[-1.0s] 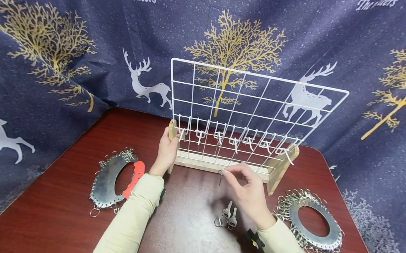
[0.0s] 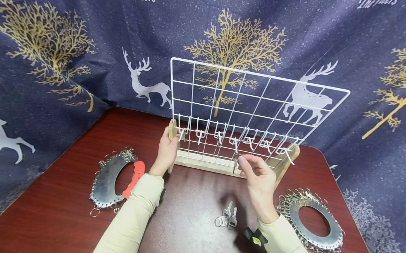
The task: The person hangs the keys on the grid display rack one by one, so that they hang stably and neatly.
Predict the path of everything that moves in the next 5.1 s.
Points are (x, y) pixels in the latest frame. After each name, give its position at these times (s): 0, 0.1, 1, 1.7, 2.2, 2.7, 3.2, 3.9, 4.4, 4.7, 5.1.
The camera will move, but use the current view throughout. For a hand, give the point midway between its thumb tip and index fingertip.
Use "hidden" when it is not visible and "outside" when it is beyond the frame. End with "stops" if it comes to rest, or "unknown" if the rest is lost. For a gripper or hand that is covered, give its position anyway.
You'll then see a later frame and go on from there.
silver key with ring: (235, 164) (234, 163) (233, 161) (234, 152) stops
silver key with ring: (225, 213) (225, 213) (225, 213) (225, 213) (221, 216) (218, 219) hidden hidden hidden (217, 211) (219, 203)
right hand: (241, 159) (241, 158) (240, 157) (244, 161) (219, 203) (216, 224) (216, 220) (217, 217) (218, 215) (222, 211) (222, 202)

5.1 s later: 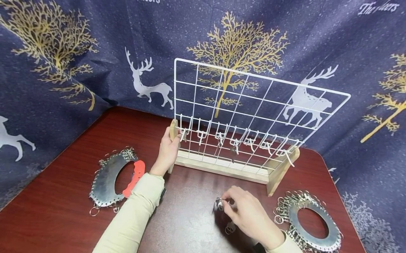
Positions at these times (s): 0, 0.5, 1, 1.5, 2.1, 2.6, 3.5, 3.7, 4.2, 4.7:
silver key with ring: (219, 204) (227, 185) (234, 182) (236, 179) (246, 165) (249, 161) (250, 158) (249, 151) stops
right hand: (222, 203) (230, 186) (236, 179) (239, 176) (252, 163) (255, 159) (255, 158) (254, 160) (230, 180) (217, 204)

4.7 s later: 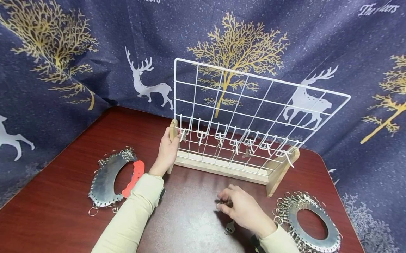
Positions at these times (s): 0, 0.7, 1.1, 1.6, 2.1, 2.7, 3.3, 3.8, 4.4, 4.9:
silver key with ring: (223, 204) hidden hidden hidden hidden (218, 204) (221, 197) (240, 177) (261, 170) (262, 163)
right hand: (217, 204) (220, 211) (219, 209) (219, 209) (220, 211) (218, 206) (224, 192) (243, 177) (269, 165) (272, 160)

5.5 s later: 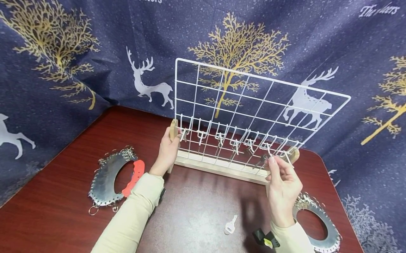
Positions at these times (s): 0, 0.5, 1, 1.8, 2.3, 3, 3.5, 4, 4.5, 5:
silver key with ring: (231, 226) (231, 226) (231, 226) (227, 228) hidden hidden hidden (241, 211) (252, 203) (273, 184)
right hand: (271, 159) (253, 170) (225, 222) (231, 230) (230, 231) (225, 235) (229, 233) (247, 217) (259, 205) (281, 182)

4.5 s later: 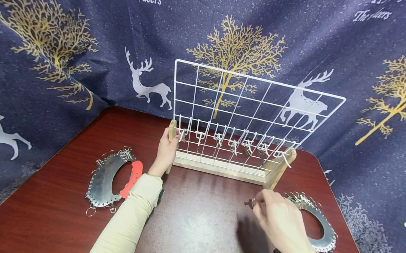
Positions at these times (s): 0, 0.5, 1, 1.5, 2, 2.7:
silver key with ring: (250, 203) (271, 184) (284, 176) (287, 174) (286, 173) (283, 171)
right hand: (257, 204) (278, 182) (293, 173) (297, 170) (294, 170) (292, 170)

